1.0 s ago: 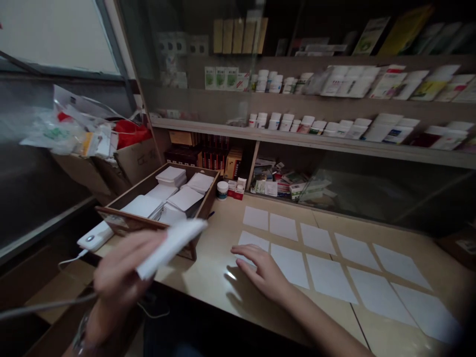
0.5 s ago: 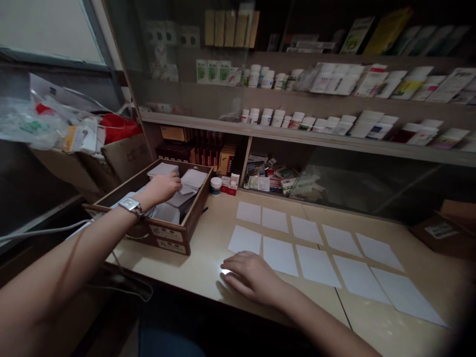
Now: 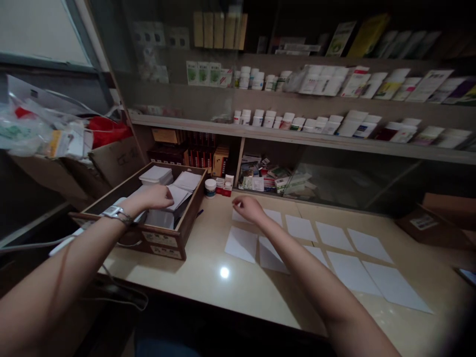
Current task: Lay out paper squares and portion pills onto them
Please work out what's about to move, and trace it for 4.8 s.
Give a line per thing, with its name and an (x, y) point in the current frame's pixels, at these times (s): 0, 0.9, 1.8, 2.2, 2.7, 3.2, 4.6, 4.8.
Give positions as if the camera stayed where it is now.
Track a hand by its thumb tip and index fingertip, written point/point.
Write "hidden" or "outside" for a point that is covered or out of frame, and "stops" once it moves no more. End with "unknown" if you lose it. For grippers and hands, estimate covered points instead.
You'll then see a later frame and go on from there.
small white and red medicine box: (229, 182) (224, 192) (232, 208) (234, 190) (235, 182) (231, 188) stops
small white pill bottle: hidden (227, 195) (241, 202) (259, 197) (262, 216) (265, 221) (263, 246) (262, 244)
white bottle cap: hidden hidden (242, 196) (265, 191) (267, 208) (268, 214) (268, 239) (267, 238)
left hand: (172, 201)/(169, 205) (232, 205)/(224, 191) (229, 212)/(231, 206) (235, 199)/(231, 192) (236, 192)/(228, 176) (254, 219)/(256, 204) (261, 251)/(259, 243) (260, 250)/(258, 242)
right hand: (235, 207)/(231, 205) (234, 196)/(231, 198) (235, 211)/(232, 206) (264, 191)/(262, 192) (263, 209)/(264, 210) (263, 216)/(268, 219) (266, 245)/(265, 232) (266, 245)/(265, 226)

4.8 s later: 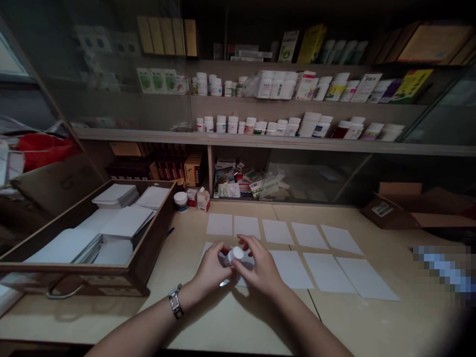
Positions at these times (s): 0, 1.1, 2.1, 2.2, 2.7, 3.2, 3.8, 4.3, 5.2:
small white pill bottle: (235, 260) (231, 252) (220, 237) (218, 238) (227, 246) (230, 247) (226, 244) (216, 235) (200, 220)
white bottle cap: (238, 253) (248, 235) (237, 207) stops
left hand: (234, 266)/(231, 257) (234, 261)/(230, 251) (222, 244)/(222, 233) (220, 244)/(222, 232) (218, 248)/(231, 242) (224, 247)/(236, 242) (218, 248)/(230, 238) (220, 240)/(220, 228) (206, 225)/(204, 217)
right hand: (238, 261)/(236, 239) (247, 237)/(247, 232) (233, 221)/(231, 222) (236, 225)/(232, 226) (239, 235)/(228, 233) (240, 237)/(230, 232) (240, 237)/(230, 233) (232, 244)/(232, 230) (218, 217)/(219, 221)

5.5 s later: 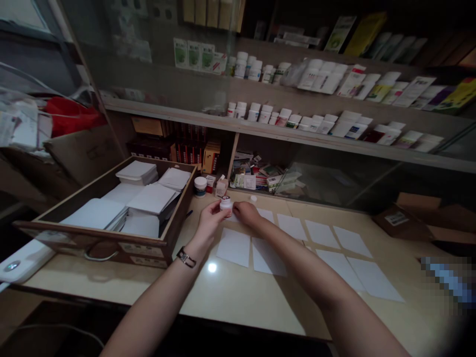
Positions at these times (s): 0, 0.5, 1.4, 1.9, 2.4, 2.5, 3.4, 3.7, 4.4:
small white pill bottle: (225, 205) (226, 206) (231, 211) (248, 218) (248, 219) (247, 218) (264, 236) (269, 238) (259, 232)
left hand: (232, 211)/(228, 203) (233, 211)/(229, 203) (237, 217)/(234, 208) (250, 225)/(248, 213) (251, 226)/(249, 215) (251, 226)/(249, 215) (257, 236)/(263, 236) (264, 243)/(269, 243) (253, 235)/(262, 228)
right hand: (233, 210)/(233, 212) (234, 211)/(233, 211) (260, 216)/(257, 216) (266, 217)/(253, 200) (264, 221)/(253, 202) (264, 221)/(253, 202) (268, 235)/(265, 232) (267, 233)/(266, 228) (263, 233)/(263, 227)

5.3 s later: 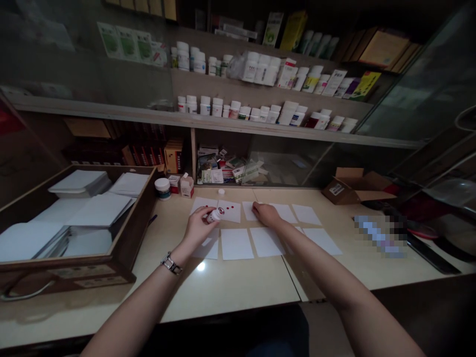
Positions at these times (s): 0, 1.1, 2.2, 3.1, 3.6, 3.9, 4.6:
small white pill bottle: (213, 216) (214, 216) (215, 217) (219, 225) (221, 235) (216, 232) (192, 214)
left hand: (217, 220)/(217, 210) (218, 220)/(217, 211) (219, 222)/(218, 212) (218, 231)/(224, 223) (214, 236)/(221, 234) (209, 234)/(218, 227) (196, 220)/(191, 208)
right hand: (254, 209)/(254, 211) (285, 212)/(277, 212) (310, 215)/(301, 208) (233, 221)/(226, 222) (223, 226)/(223, 224) (217, 230)/(219, 226) (202, 241)/(194, 239)

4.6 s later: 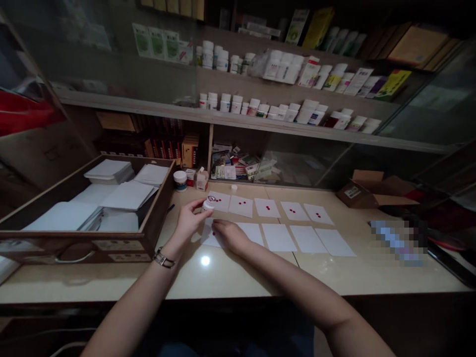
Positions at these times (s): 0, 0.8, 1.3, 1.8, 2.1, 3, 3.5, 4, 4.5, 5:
small white pill bottle: (209, 204) (207, 202) (203, 199) (208, 205) (226, 225) (228, 224) (223, 220) (219, 217) (218, 215) (216, 214)
left hand: (213, 210)/(208, 199) (211, 208)/(205, 197) (207, 205)/(202, 195) (213, 211)/(209, 201) (222, 226)/(231, 223) (223, 227)/(231, 220) (222, 225)/(228, 215) (221, 222)/(224, 211) (221, 221)/(223, 210) (220, 219)/(220, 208)
right hand: (216, 232)/(208, 229) (211, 240)/(205, 230) (198, 251)/(196, 252) (217, 225)/(216, 227) (239, 220)/(234, 218) (231, 228)/(233, 220) (246, 233)/(239, 231) (248, 235)/(237, 229) (257, 224)/(250, 216) (277, 239)/(262, 222)

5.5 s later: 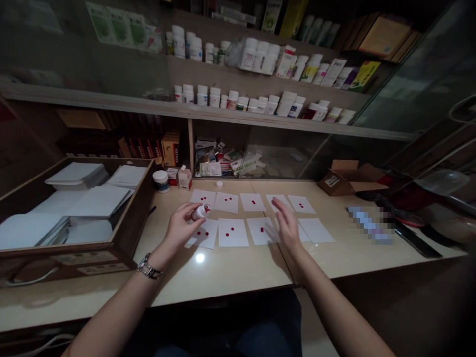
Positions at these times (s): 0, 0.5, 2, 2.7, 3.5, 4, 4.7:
small white pill bottle: (199, 213) (225, 227) (210, 219) (216, 223) (213, 221) (206, 211) (201, 208)
left hand: (205, 217)/(204, 205) (218, 229)/(227, 226) (213, 225)/(215, 214) (218, 230)/(218, 218) (218, 228)/(216, 215) (210, 218)/(206, 207) (206, 215)/(201, 204)
right hand: (277, 213)/(271, 201) (230, 220)/(224, 219) (234, 217)/(233, 207) (221, 206)/(219, 197) (220, 203)/(217, 190) (221, 193)/(218, 193) (287, 226)/(275, 218)

